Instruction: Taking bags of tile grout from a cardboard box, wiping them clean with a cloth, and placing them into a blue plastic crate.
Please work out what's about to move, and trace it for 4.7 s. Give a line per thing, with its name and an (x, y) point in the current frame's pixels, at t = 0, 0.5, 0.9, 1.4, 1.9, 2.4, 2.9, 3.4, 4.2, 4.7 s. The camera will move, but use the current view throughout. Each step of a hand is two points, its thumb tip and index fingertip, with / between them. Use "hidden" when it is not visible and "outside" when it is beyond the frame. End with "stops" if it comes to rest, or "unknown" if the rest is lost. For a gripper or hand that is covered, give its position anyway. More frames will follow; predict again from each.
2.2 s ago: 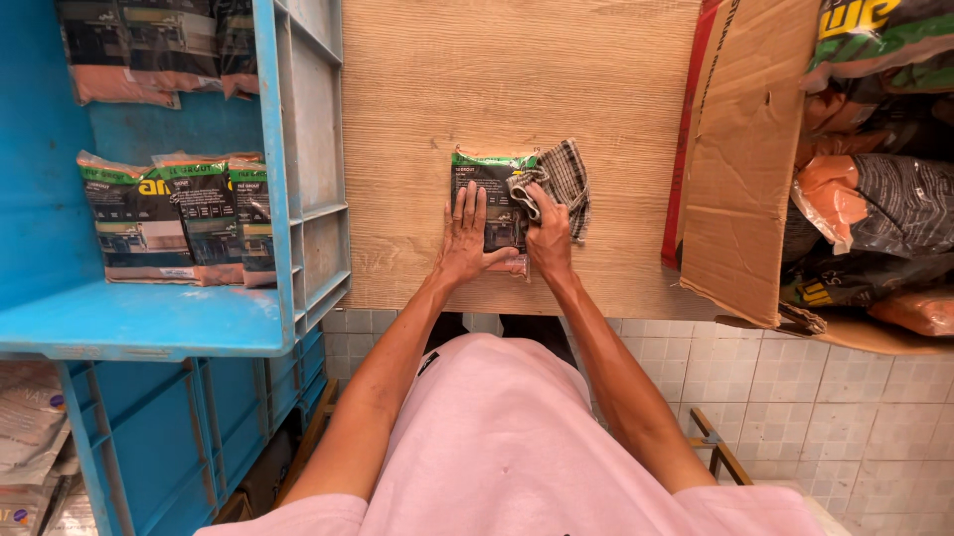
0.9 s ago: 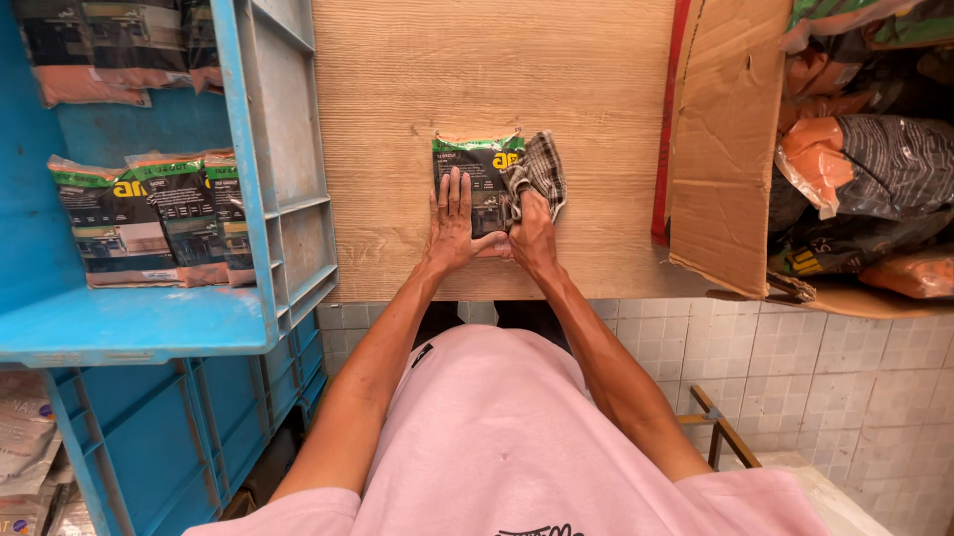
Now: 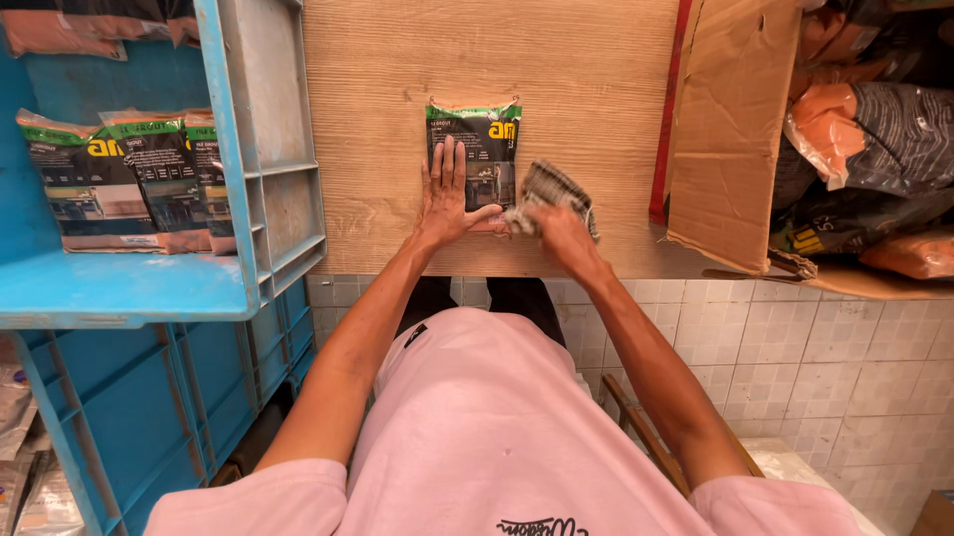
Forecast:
checkered cloth: (555, 201) (556, 196) (544, 211) (523, 209) (515, 221) (530, 230) (503, 227) (485, 228) (493, 184) (484, 172)
left hand: (502, 208)/(464, 145) (488, 187)/(465, 144) (485, 187)/(474, 138) (479, 192)/(477, 139) (479, 192)/(475, 139) (478, 191)/(476, 139) (479, 192)/(474, 139) (475, 193)/(472, 140) (504, 255)/(511, 252) (509, 256)/(511, 250)
right hand: (551, 239)/(523, 219) (540, 237)/(519, 207) (519, 255)/(499, 235) (498, 242)/(481, 229) (491, 251)/(475, 235) (507, 257)/(494, 243) (475, 260)/(463, 238) (452, 244)/(434, 227) (461, 231)/(435, 198) (437, 226)/(432, 207)

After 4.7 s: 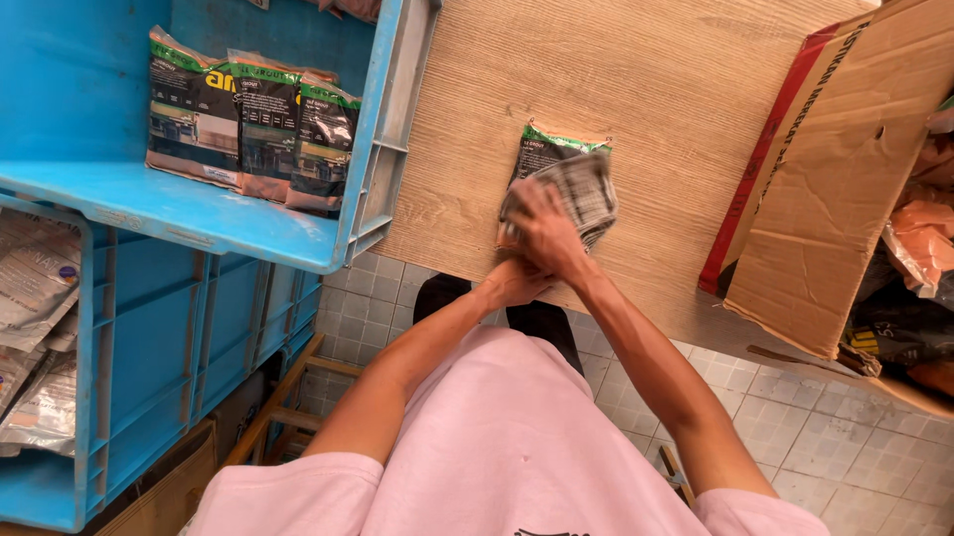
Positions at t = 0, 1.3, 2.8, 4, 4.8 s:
checkered cloth: (563, 201) (586, 152) (559, 180) (581, 153) (580, 163)
left hand: (556, 286)/(558, 280) (546, 284)/(572, 253) (549, 266)/(548, 250) (553, 274)/(565, 245) (552, 277)/(566, 247)
right hand: (505, 238)/(505, 219) (536, 170)/(530, 144) (521, 226)/(517, 215) (543, 171)/(540, 144) (537, 170)/(532, 140)

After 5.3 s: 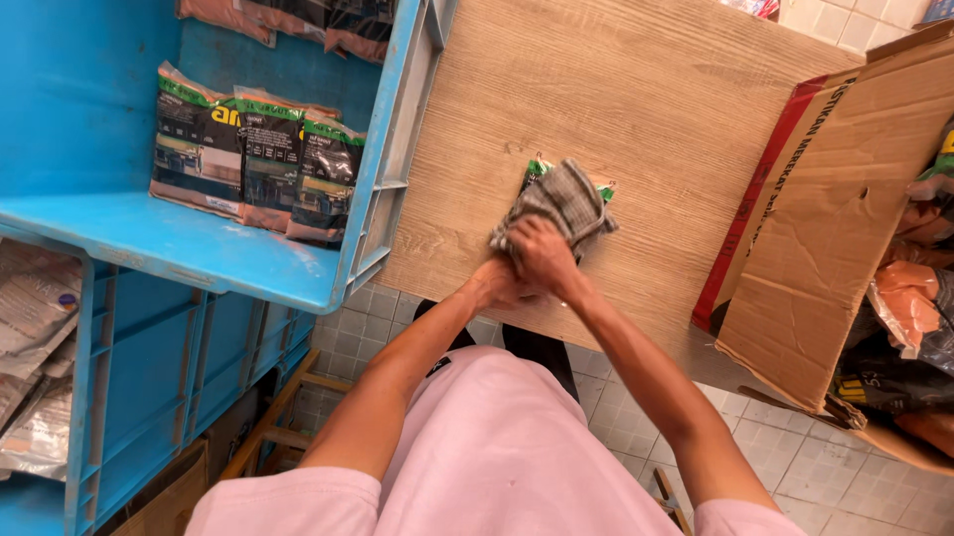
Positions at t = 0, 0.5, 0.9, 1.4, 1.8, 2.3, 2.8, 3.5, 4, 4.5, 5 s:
checkered cloth: (559, 211) (562, 204) (559, 217) (589, 248) (665, 267) (663, 272) (663, 272) (625, 245) (587, 183) (602, 194) (584, 202)
left hand: (554, 307)/(566, 275) (545, 296)/(549, 276) (519, 324)/(539, 296) (512, 236)/(535, 213) (515, 231)/(535, 205) (571, 223)/(587, 197) (566, 216)/(581, 186) (559, 266)/(539, 219) (548, 266)/(536, 223) (557, 266)/(525, 220) (524, 249)/(499, 203)
right hand: (517, 246)/(508, 239) (519, 251)/(512, 240) (514, 269)/(510, 253) (557, 281)/(543, 257) (611, 283)/(625, 240) (571, 223)/(579, 203) (565, 233)/(575, 205) (597, 258)/(601, 234) (521, 181)/(533, 155) (540, 188)/(548, 163) (515, 212)/(516, 195)

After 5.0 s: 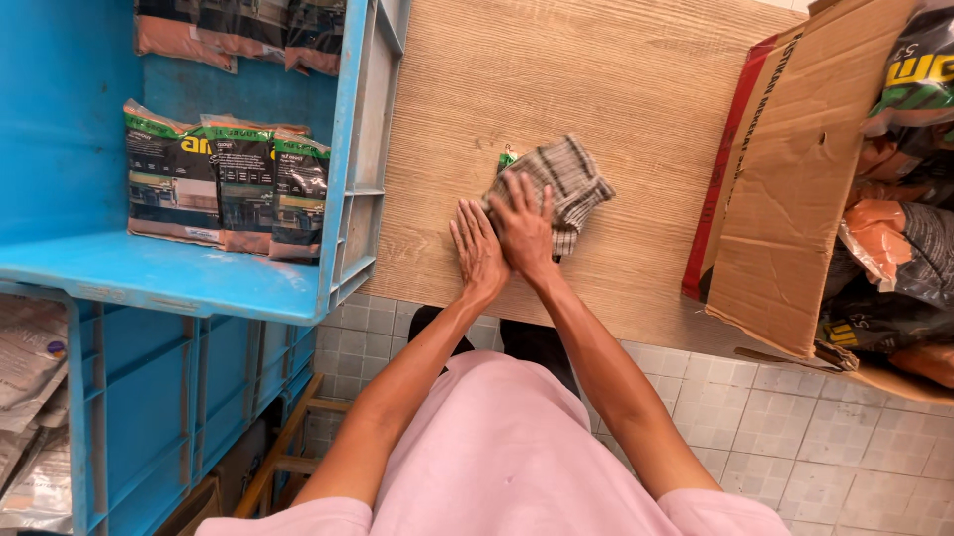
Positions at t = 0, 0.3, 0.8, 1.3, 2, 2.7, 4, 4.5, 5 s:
checkered cloth: (555, 191) (554, 196) (560, 207) (556, 229) (559, 213) (552, 234) (594, 231) (636, 249) (625, 246)
left hand: (506, 245)/(474, 203) (494, 251)/(472, 207) (488, 226)/(493, 168) (497, 195)/(524, 163) (496, 196)/(522, 168) (512, 197)/(523, 166) (523, 226)/(521, 189) (495, 242)/(507, 208) (548, 217)/(554, 181)
right hand: (491, 210)/(490, 193) (497, 227)/(495, 205) (517, 236)/(513, 209) (510, 257)/(506, 235) (493, 236)/(497, 214) (503, 272)/(496, 258) (571, 245)/(565, 221) (600, 241)/(619, 219) (532, 238)/(566, 222)

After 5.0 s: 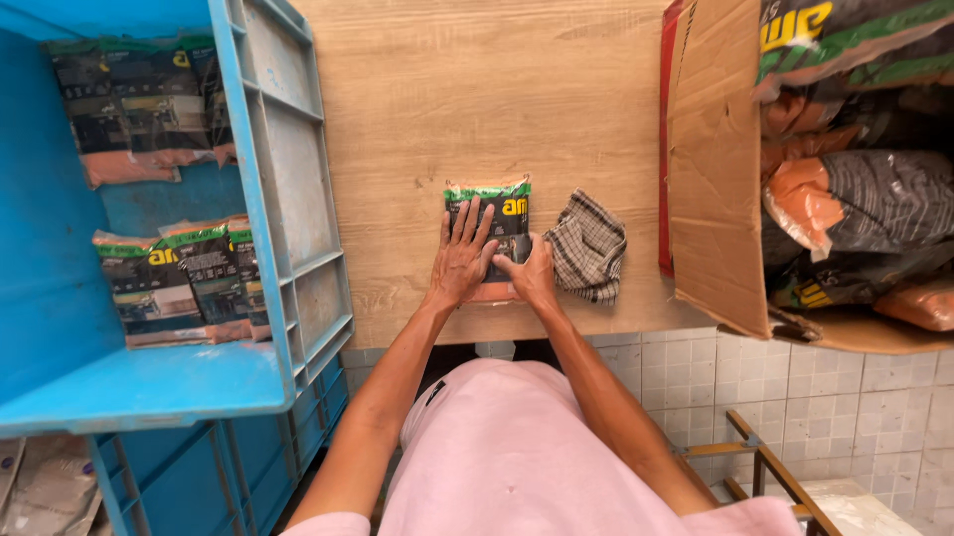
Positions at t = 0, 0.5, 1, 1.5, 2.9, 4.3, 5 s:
black and green tile grout bag: (489, 241) (487, 243) (483, 249) (501, 276) (284, 350) (79, 104) (60, 103)
left hand: (498, 242)/(494, 207) (493, 240)/(490, 207) (480, 264)/(463, 230) (454, 290)/(464, 255) (206, 352)/(199, 333) (88, 147)/(57, 120) (57, 136)/(32, 110)
right hand: (494, 261)/(525, 235) (491, 258)/(525, 236) (477, 256)/(515, 238) (486, 272)/(511, 248) (329, 406)/(315, 307) (83, 151)/(122, 129) (102, 186)/(82, 133)

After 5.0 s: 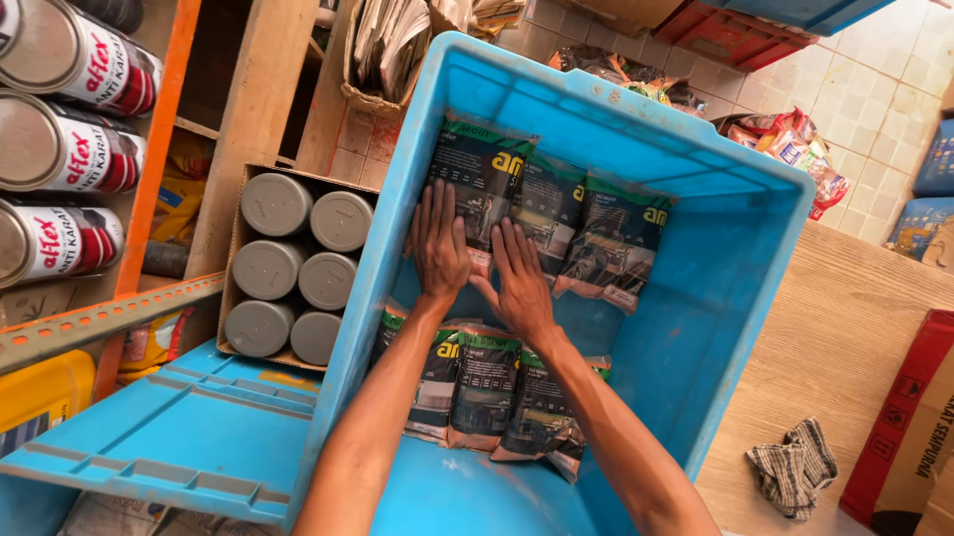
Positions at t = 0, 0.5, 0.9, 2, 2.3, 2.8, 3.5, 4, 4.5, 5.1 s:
black and green tile grout bag: (473, 188) (475, 183) (475, 212) stops
checkered cloth: (792, 469) (792, 469) (792, 469) (795, 455) (754, 451) (635, 404) (709, 350) (739, 362) (749, 382) (749, 431)
left hand: (461, 220)/(454, 188) (477, 220)/(473, 185) (481, 224)/(477, 190) (796, 528)/(827, 512) (698, 497)/(723, 476) (681, 508)/(700, 483) (686, 491)/(700, 469) (721, 478)/(728, 452) (722, 480)/(727, 452) (757, 500)/(780, 477)
right hand: (469, 277)/(492, 231) (472, 274)/(493, 229) (502, 287)/(503, 241) (810, 512)/(844, 488) (785, 501)/(795, 490) (678, 448)/(669, 429) (735, 389)/(748, 375) (768, 400)/(779, 385) (769, 422)/(786, 406) (783, 477)/(795, 456)

